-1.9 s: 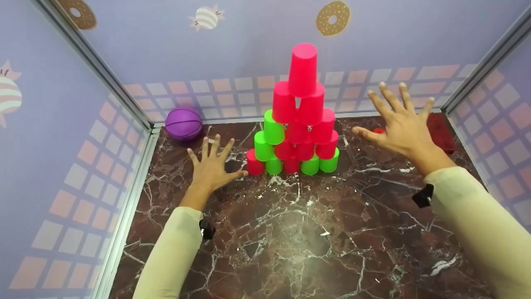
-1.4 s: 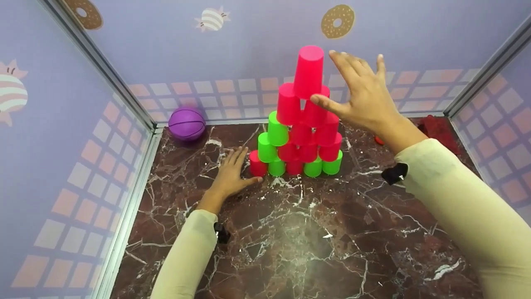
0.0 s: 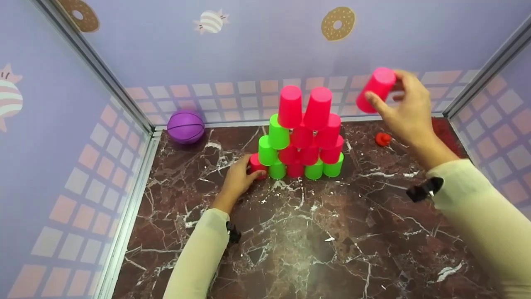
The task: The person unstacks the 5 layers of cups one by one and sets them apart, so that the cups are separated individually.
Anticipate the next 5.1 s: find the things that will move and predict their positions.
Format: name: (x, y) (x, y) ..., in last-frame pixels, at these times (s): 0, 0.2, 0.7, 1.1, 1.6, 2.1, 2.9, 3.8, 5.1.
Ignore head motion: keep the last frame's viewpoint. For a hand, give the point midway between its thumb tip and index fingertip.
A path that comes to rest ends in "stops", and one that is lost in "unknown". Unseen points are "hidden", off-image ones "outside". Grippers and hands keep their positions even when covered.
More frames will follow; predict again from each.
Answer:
pink plastic cup: (376, 90) (379, 128) (384, 158) (384, 159) (380, 161) stops
pink plastic cup: (318, 108) (318, 108) (318, 108) (318, 108) (318, 108) (318, 108) (342, 101) (402, 122) (398, 159)
right hand: (370, 83) (379, 120) (383, 151) (383, 152) (376, 121) (324, 104) (342, 95) (403, 113) (398, 153)

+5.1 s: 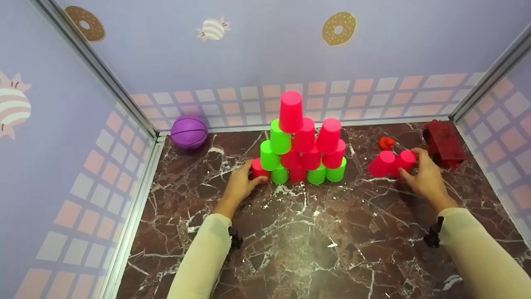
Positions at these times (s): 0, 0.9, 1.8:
right hand: (402, 158) (339, 101) (295, 97)

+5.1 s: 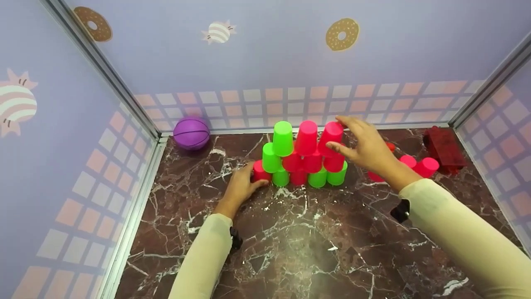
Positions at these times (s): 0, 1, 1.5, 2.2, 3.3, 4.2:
pink plastic cup: (330, 139) (390, 150) (404, 169) (386, 187) stops
right hand: (329, 128) (390, 142) (406, 161) (387, 179) (348, 137) (307, 129)

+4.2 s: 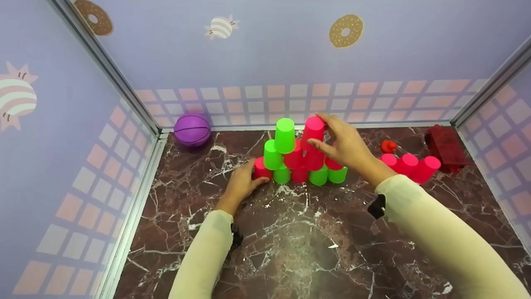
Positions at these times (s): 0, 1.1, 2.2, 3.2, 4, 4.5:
pink plastic cup: (312, 134) (397, 149) (414, 181) stops
right hand: (309, 126) (394, 140) (412, 174) (413, 162) (343, 127) (302, 126)

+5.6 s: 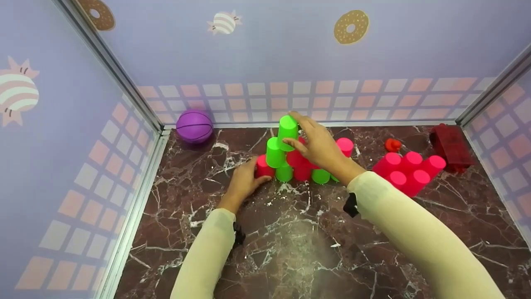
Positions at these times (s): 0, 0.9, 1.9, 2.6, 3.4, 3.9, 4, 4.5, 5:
green plastic cup: (287, 133) (315, 126) (386, 132) (436, 158) (441, 181) stops
right hand: (284, 124) (311, 118) (385, 123) (434, 149) (440, 173) (436, 177) (437, 177) (433, 163) (379, 138)

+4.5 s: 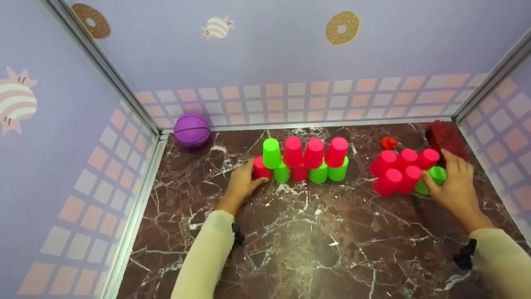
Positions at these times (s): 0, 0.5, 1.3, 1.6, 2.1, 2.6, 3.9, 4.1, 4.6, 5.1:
pink plastic cup: (336, 152) (336, 152) (334, 152) (344, 153) (370, 167) (382, 187) (393, 204) stops
right hand: (428, 159) (374, 137) (334, 144) (343, 144) (369, 158) (382, 178) (393, 192) (390, 183) (342, 150) (314, 147)

